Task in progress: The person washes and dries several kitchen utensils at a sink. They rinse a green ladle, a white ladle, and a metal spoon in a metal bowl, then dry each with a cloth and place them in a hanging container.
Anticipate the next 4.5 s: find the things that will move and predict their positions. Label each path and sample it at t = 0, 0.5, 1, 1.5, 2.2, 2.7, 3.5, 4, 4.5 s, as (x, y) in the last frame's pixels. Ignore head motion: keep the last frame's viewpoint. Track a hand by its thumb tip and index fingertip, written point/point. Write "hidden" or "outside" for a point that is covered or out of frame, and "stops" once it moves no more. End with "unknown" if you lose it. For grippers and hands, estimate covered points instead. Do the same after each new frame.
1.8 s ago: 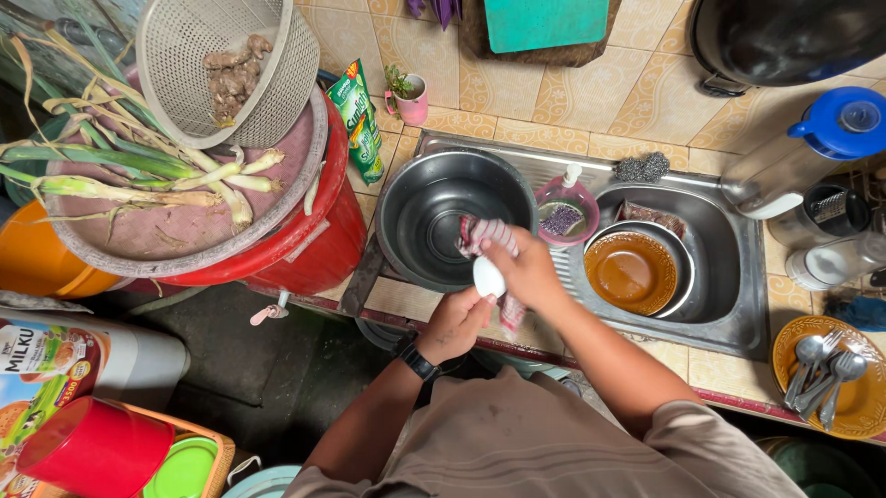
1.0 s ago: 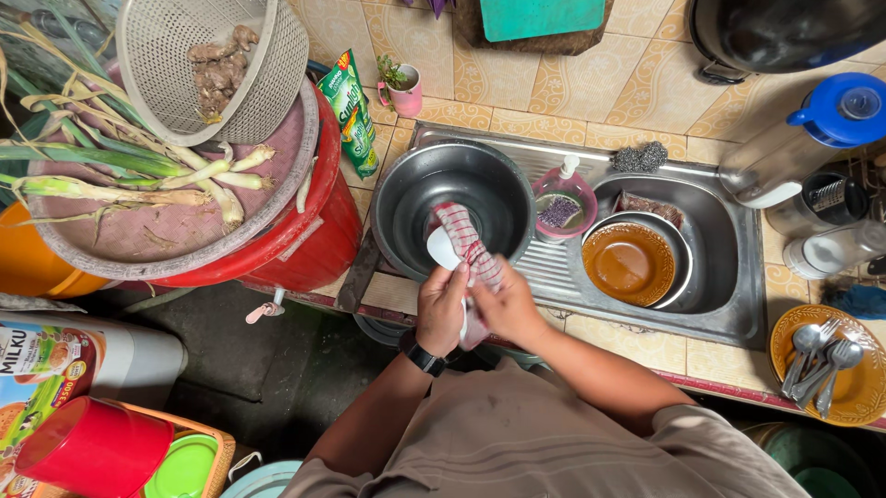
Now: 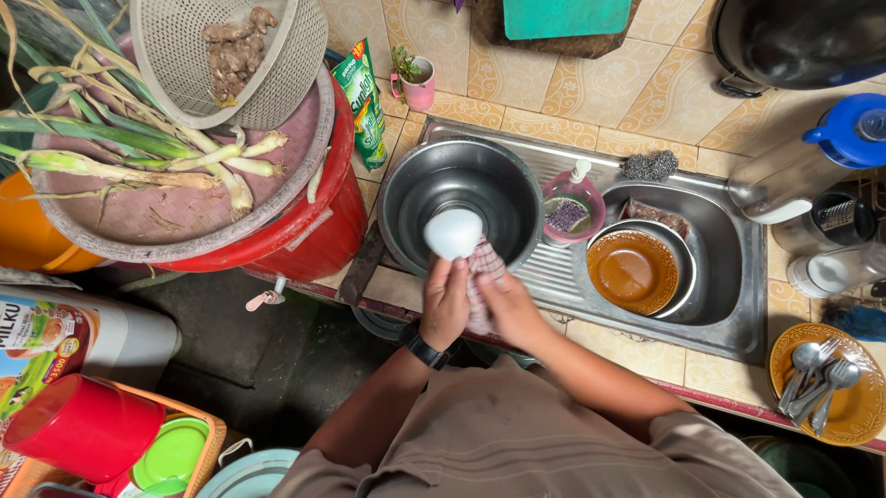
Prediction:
white plastic ladle: (454, 243) (425, 249) (448, 248) (462, 265) (415, 271) (433, 295) outside outside outside
red and white checkered cloth: (483, 278) (467, 291) (479, 250) (476, 250) (503, 307) (507, 309) (569, 321) (569, 321) hidden
left hand: (460, 262)/(468, 238) (431, 249)/(442, 236) (463, 271)/(469, 265) (466, 280)/(469, 268) (422, 277)/(428, 274) (444, 309)/(448, 301) outside outside outside
right hand: (481, 276)/(467, 258) (466, 305)/(461, 291) (491, 283)/(494, 259) (486, 284)/(476, 268) (522, 313)/(505, 291) (523, 315)/(508, 294) outside outside outside

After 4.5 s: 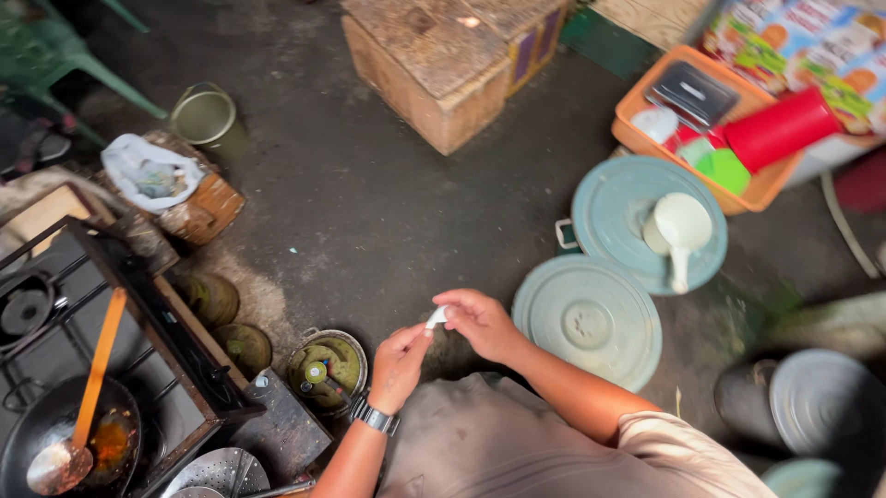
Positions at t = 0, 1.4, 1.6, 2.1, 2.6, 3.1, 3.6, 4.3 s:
white plastic ladle: (435, 320) (586, 7) outside outside outside outside outside outside
left hand: (428, 334)/(433, 327) (551, 36)/(555, 37) (555, 20)/(557, 28) outside outside outside outside outside
right hand: (448, 311)/(436, 301) (600, 4)/outside outside outside outside outside outside outside

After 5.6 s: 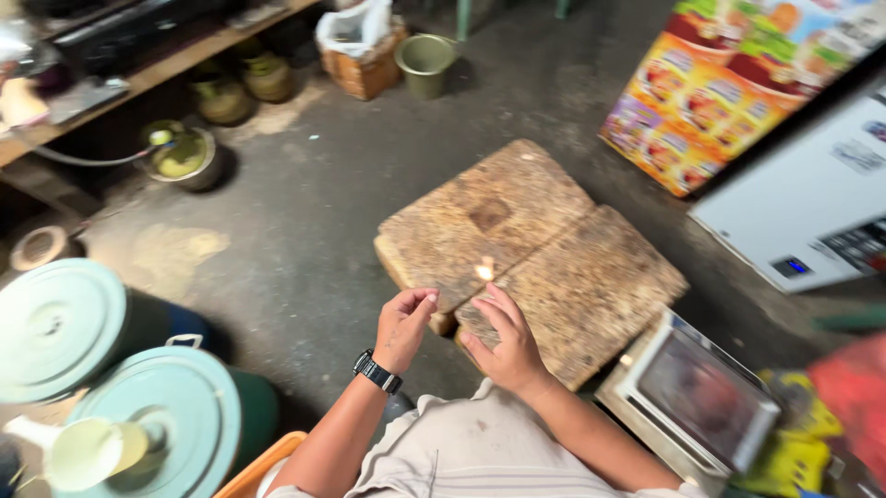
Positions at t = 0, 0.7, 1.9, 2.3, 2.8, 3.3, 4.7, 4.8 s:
left hand: (433, 296)/(438, 293) (112, 270)/(120, 264) (44, 47)/(51, 48) outside outside outside outside outside
right hand: (464, 337)/(475, 301) (177, 255)/(170, 223) (41, 21)/(29, 1) outside outside outside outside outside

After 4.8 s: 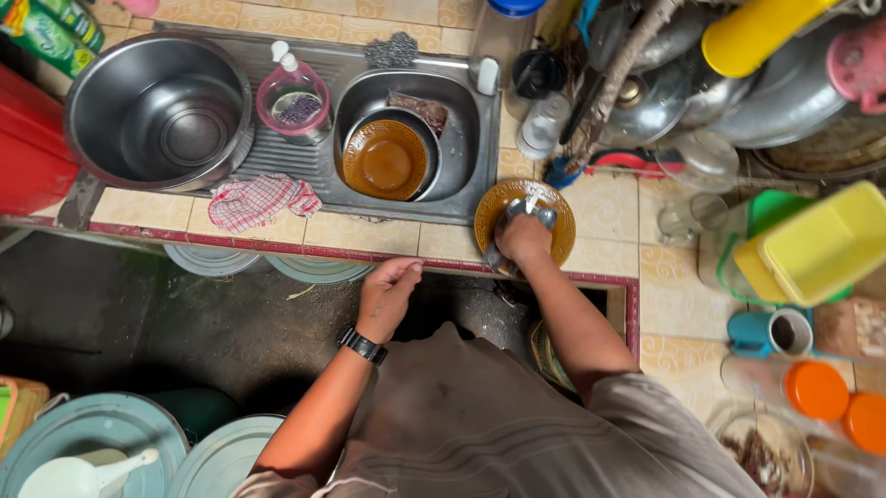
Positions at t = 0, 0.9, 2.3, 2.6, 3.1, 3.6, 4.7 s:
red and white checkered cloth: (262, 201) (262, 201) (262, 201) (262, 201) (262, 201) (224, 191) (232, 190)
metal spoon: hidden (427, 227) (191, 152) (156, 137) (138, 111) (187, 113) (191, 116)
left hand: (418, 269)/(422, 264) (400, 235)/(406, 232) (43, 269)/(56, 262) (84, 202)/(95, 198) (136, 110)/(151, 126) (178, 118)/(180, 132) (179, 121)/(186, 124)
right hand: (497, 228)/(516, 232) (427, 236)/(431, 242) (187, 152)/(194, 163) (161, 141)/(160, 141) (165, 128)/(165, 124) (209, 202)/(233, 167) (248, 191)/(246, 169)

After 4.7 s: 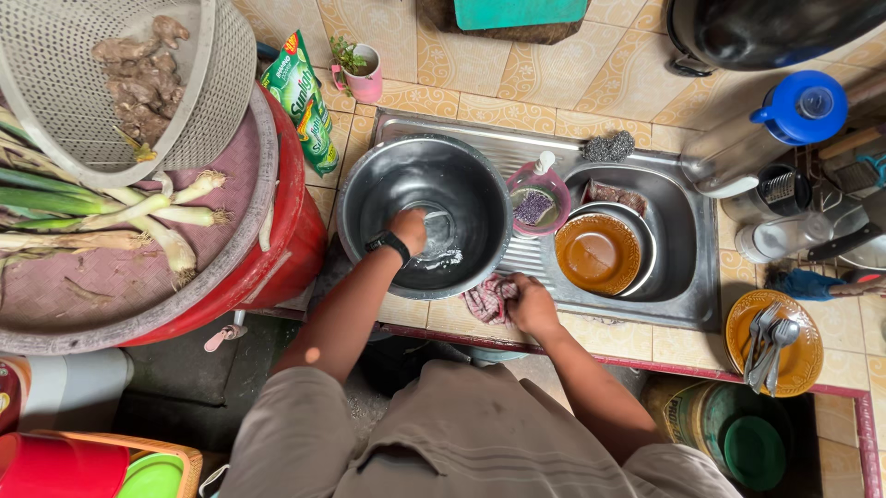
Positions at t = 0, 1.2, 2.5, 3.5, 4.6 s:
red and white checkered cloth: (489, 297) (492, 238) (462, 301) (515, 247) (475, 305)
metal spoon: (433, 214) hidden (445, 253) (493, 282) (450, 265)
left hand: (424, 220)/(424, 222) (483, 267)/(494, 272) (425, 227)/(438, 239) (487, 303)/(490, 319) (452, 282)/(473, 274)
right hand: (512, 302)/(507, 278) (495, 237)/(509, 214) (460, 304)/(460, 295) (531, 253)/(548, 220) (453, 320)/(463, 287)

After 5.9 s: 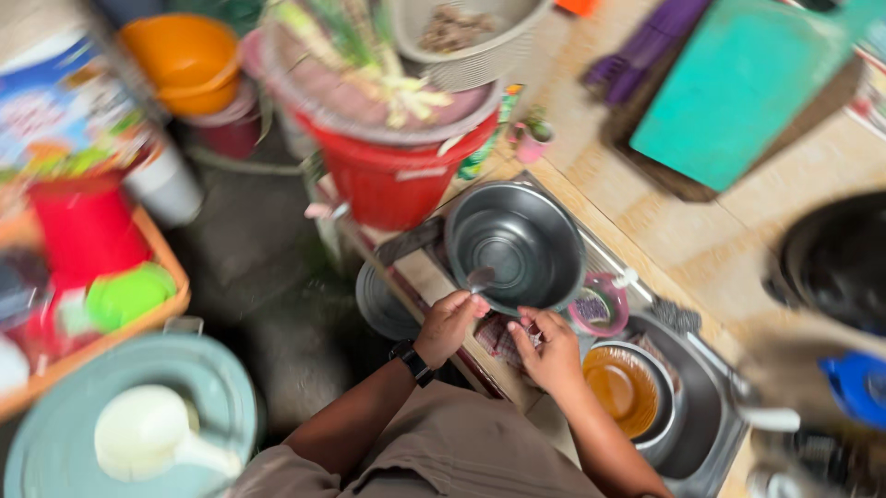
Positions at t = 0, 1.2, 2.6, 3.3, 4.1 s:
metal spoon: (478, 284) outside outside outside outside
left hand: (475, 297)/(485, 308) outside outside outside outside
right hand: (512, 326)/(522, 310) outside outside outside outside

